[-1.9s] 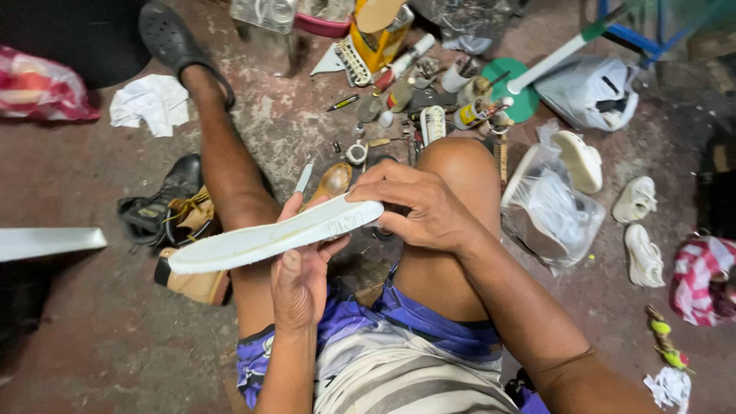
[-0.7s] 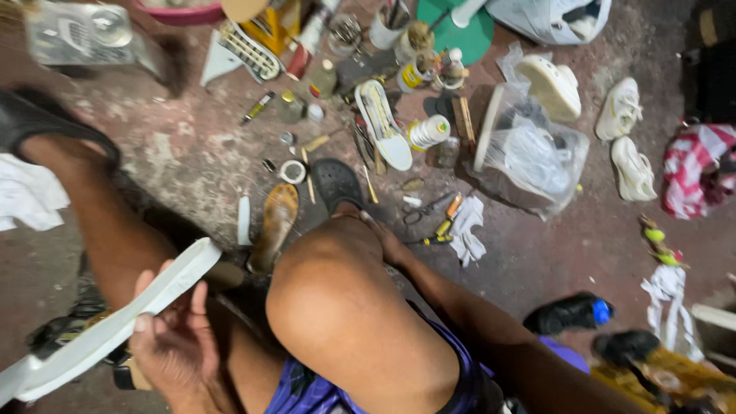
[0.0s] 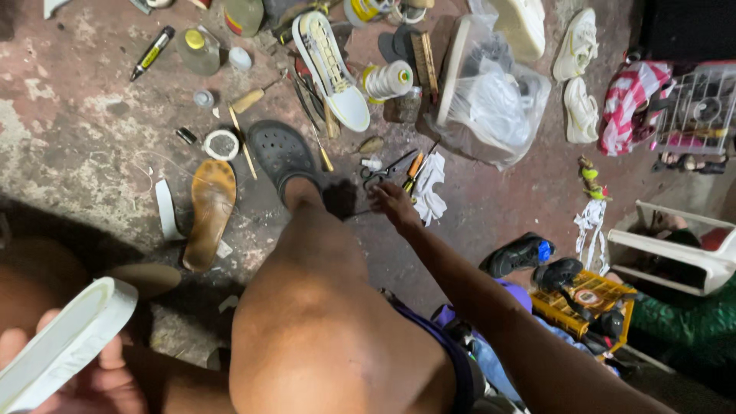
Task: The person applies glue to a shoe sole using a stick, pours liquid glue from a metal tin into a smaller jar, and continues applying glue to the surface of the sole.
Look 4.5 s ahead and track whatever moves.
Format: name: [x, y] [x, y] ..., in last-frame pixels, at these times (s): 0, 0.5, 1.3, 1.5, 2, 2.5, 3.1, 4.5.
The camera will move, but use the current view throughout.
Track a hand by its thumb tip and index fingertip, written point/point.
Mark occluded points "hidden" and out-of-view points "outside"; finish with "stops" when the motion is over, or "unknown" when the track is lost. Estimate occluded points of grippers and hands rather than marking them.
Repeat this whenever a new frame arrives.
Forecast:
white shoe sole: [57, 351] [34, 355] outside outside [61, 191] [73, 192] [66, 192] [66, 192]
thin wooden glue stick: [243, 143] [243, 143] [243, 143] [244, 154] [259, 163] [287, 176] [269, 196] [293, 229]
left hand: [34, 369]/[29, 338] [34, 388]/[59, 324] [3, 307]/[28, 270] [7, 236]/[28, 220] [95, 183]/[93, 179] [101, 194]/[96, 194] [240, 187]/[245, 183] [235, 227]/[255, 224]
right hand: [372, 183]/[366, 187] [341, 183]/[342, 183] [252, 162]/[243, 142] [246, 159]/[247, 142] [243, 165]/[254, 154] [288, 182]/[286, 181] [280, 211]/[280, 203] [266, 233]/[264, 231]

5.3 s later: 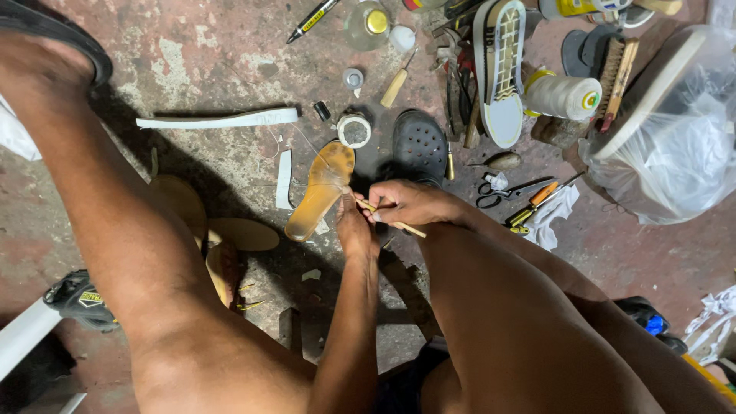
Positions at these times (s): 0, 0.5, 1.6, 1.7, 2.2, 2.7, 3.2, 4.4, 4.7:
left hand: [343, 188]/[357, 196] [347, 186]/[359, 189] [337, 184]/[357, 195] [346, 185]/[359, 188] [345, 183]/[359, 199] [347, 187]/[359, 195] [344, 182]/[358, 196] [352, 183]/[370, 198] [359, 186]/[372, 191]
right hand: [369, 222]/[366, 214] [374, 211]/[372, 209] [375, 216]/[371, 214] [378, 212]/[374, 208] [373, 214]/[371, 211] [373, 213]/[373, 210] [371, 217]/[374, 213] [369, 211]/[371, 205] [373, 206]/[375, 200]

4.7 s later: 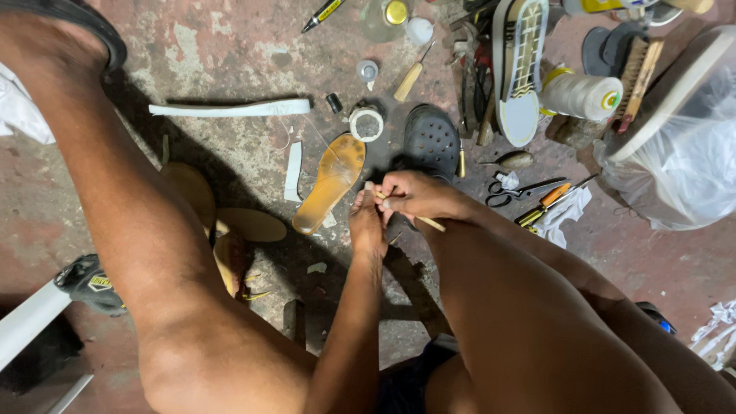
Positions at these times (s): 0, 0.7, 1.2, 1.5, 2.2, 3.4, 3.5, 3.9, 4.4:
thin wooden glue stick: [408, 212] [409, 210] [409, 210] [416, 203] [387, 295] outside outside outside outside
left hand: [364, 183]/[377, 189] [368, 183]/[375, 185] [368, 184]/[370, 194] [364, 184]/[370, 197] [342, 307]/[346, 310] outside outside outside outside
right hand: [378, 203]/[380, 198] [384, 202]/[388, 197] [390, 208]/[393, 199] [394, 204]/[393, 203] [434, 320]/[389, 271] outside outside outside outside

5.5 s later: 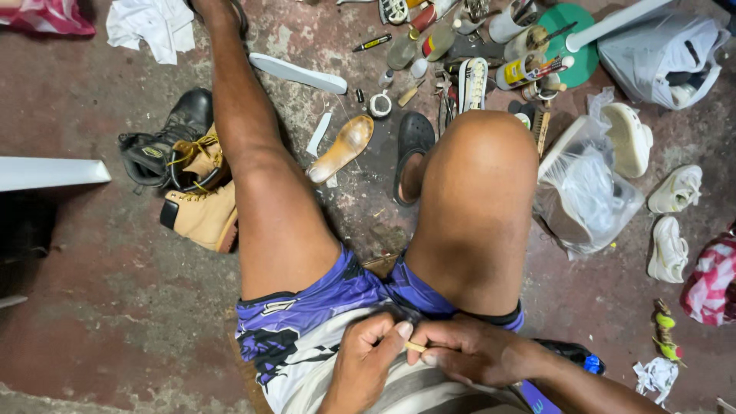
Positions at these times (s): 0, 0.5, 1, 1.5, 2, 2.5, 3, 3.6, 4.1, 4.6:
thin wooden glue stick: [416, 347] [431, 296] [400, 272] [388, 271] [541, 199] [431, 98] [386, 107] [426, 97] [416, 108] [421, 103]
small glass glue jar: [379, 108] [379, 108] [379, 108] [379, 108] [379, 108] [379, 108] [390, 124] [381, 149] [380, 120] [384, 132]
white and blue jar lid: [379, 105] [379, 105] [379, 105] [379, 105] [379, 105] [379, 105] [393, 102] [424, 104] [403, 116] [391, 122]
left hand: [404, 325]/[387, 351] [243, 298]/[259, 314] [389, 275]/[387, 259] [367, 251]/[368, 254] [366, 243]/[365, 238] [345, 168]/[341, 167] [357, 150]/[347, 146] [401, 165]/[382, 146] [393, 142]/[386, 103] [401, 153]/[384, 114]
right hand: [426, 356]/[415, 360] [451, 304]/[430, 314] [401, 292]/[395, 284] [395, 295]/[386, 271] [521, 233]/[513, 216] [415, 130]/[420, 109] [387, 138]/[388, 113] [419, 123]/[410, 119] [401, 142]/[402, 114] [423, 121]/[413, 123]

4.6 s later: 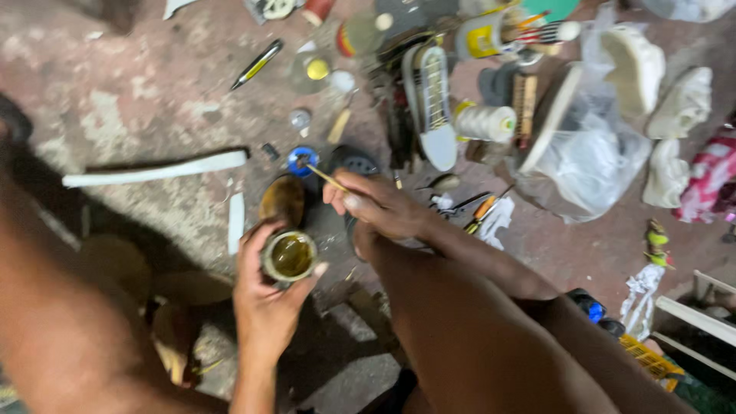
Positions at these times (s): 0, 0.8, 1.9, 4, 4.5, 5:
thin wooden glue stick: [329, 179] [357, 208] [331, 198] stops
small glass glue jar: [289, 258] [245, 322] [125, 347] [202, 309] [198, 311] [201, 302]
left hand: [324, 265]/[280, 218] [289, 322]/[232, 277] [204, 328]/[135, 285] [256, 321]/[199, 262] [254, 323]/[196, 264] [252, 314]/[193, 265]
right hand: [340, 203]/[329, 201] [362, 205]/[360, 182] [168, 92]/[135, 47] unknown

